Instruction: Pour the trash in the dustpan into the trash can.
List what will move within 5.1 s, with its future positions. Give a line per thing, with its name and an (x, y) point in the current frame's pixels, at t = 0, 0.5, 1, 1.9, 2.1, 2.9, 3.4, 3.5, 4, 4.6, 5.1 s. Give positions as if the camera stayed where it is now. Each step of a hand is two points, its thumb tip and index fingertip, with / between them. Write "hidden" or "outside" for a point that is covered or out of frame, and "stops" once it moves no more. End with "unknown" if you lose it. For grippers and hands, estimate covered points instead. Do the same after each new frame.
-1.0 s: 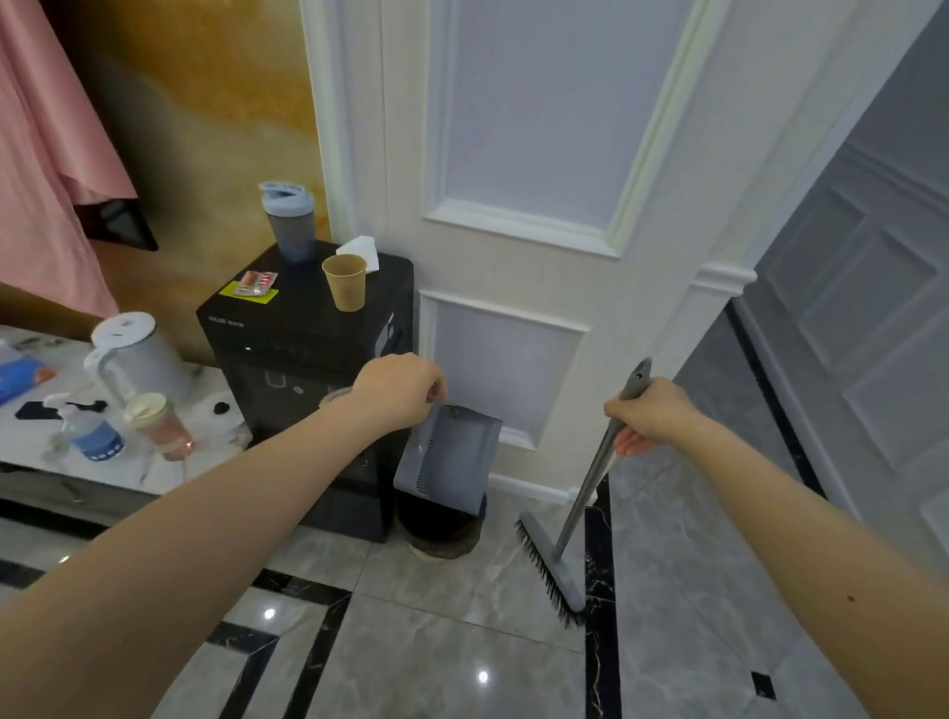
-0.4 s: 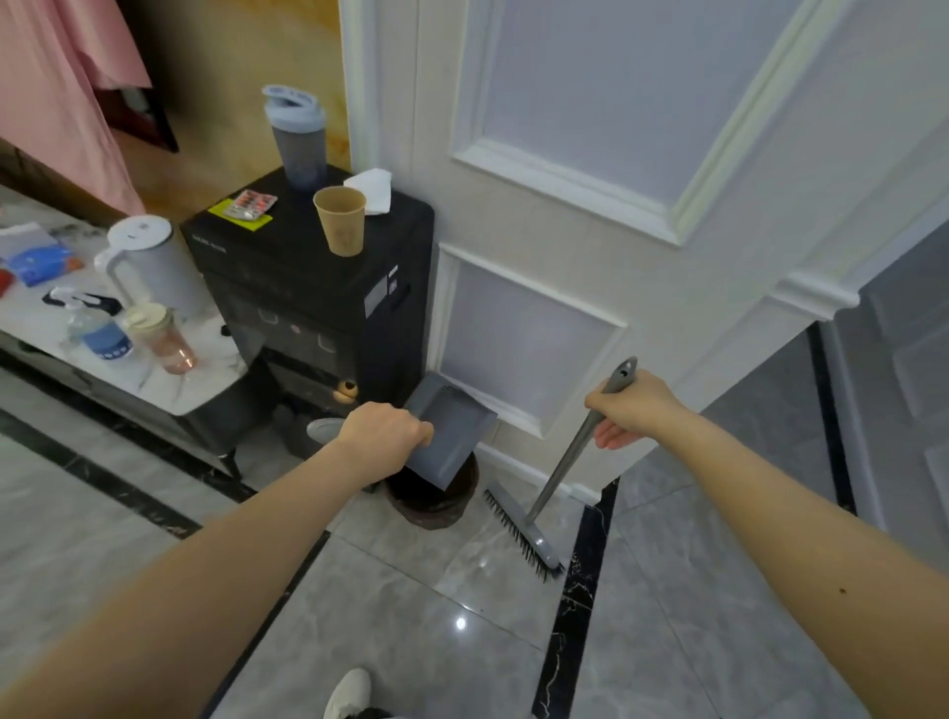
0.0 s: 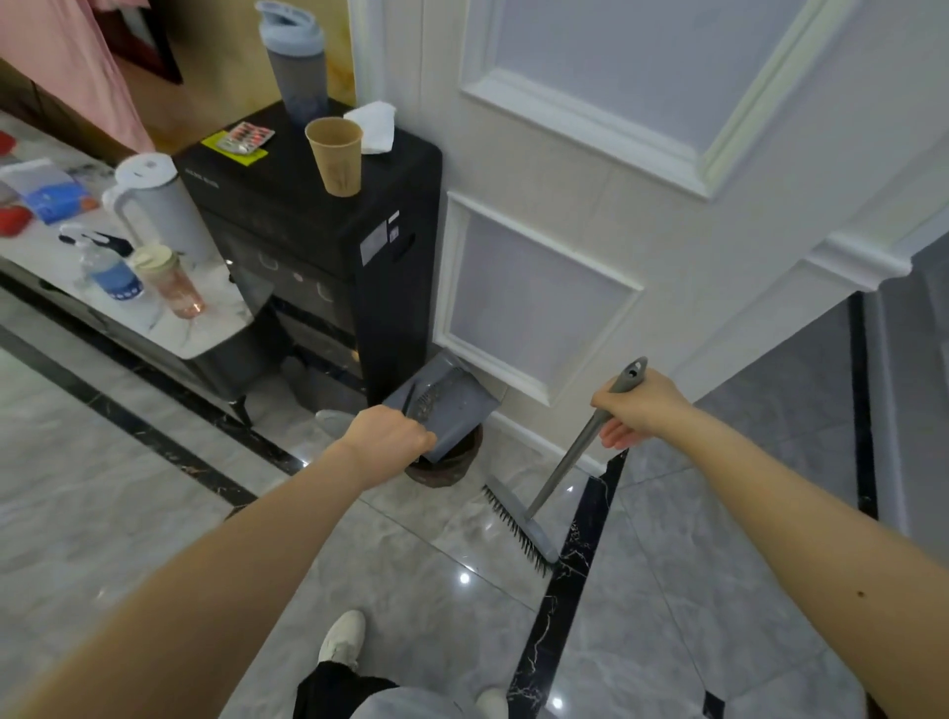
gray long-handled dustpan: (446, 405) (459, 431) (461, 433) (474, 439) (480, 435) (630, 449) (616, 431) (618, 423) (613, 435) (581, 431) (580, 412)
gray broom: (558, 474) (576, 500) (583, 495) (605, 507) (606, 509) (697, 532) (695, 486) (690, 478) (641, 457) (628, 443) (625, 434)
left hand: (402, 434)/(416, 435) (389, 522)/(404, 525) (415, 532)/(432, 533) (437, 524)/(450, 520) (465, 506)/(478, 500) (640, 385)/(640, 393) (641, 389)/(641, 401) (634, 382)/(633, 395) (599, 396)/(596, 409) (588, 404)/(589, 416) (591, 386)/(624, 387)
right hand: (597, 402)/(599, 415) (609, 420)/(613, 435) (621, 421)/(622, 434) (652, 431)/(647, 444) (650, 434)/(647, 446) (747, 465)/(740, 477) (725, 428)/(729, 462) (723, 440)/(726, 454) (679, 459)/(689, 473) (654, 455)/(647, 460) (646, 447)/(640, 457)

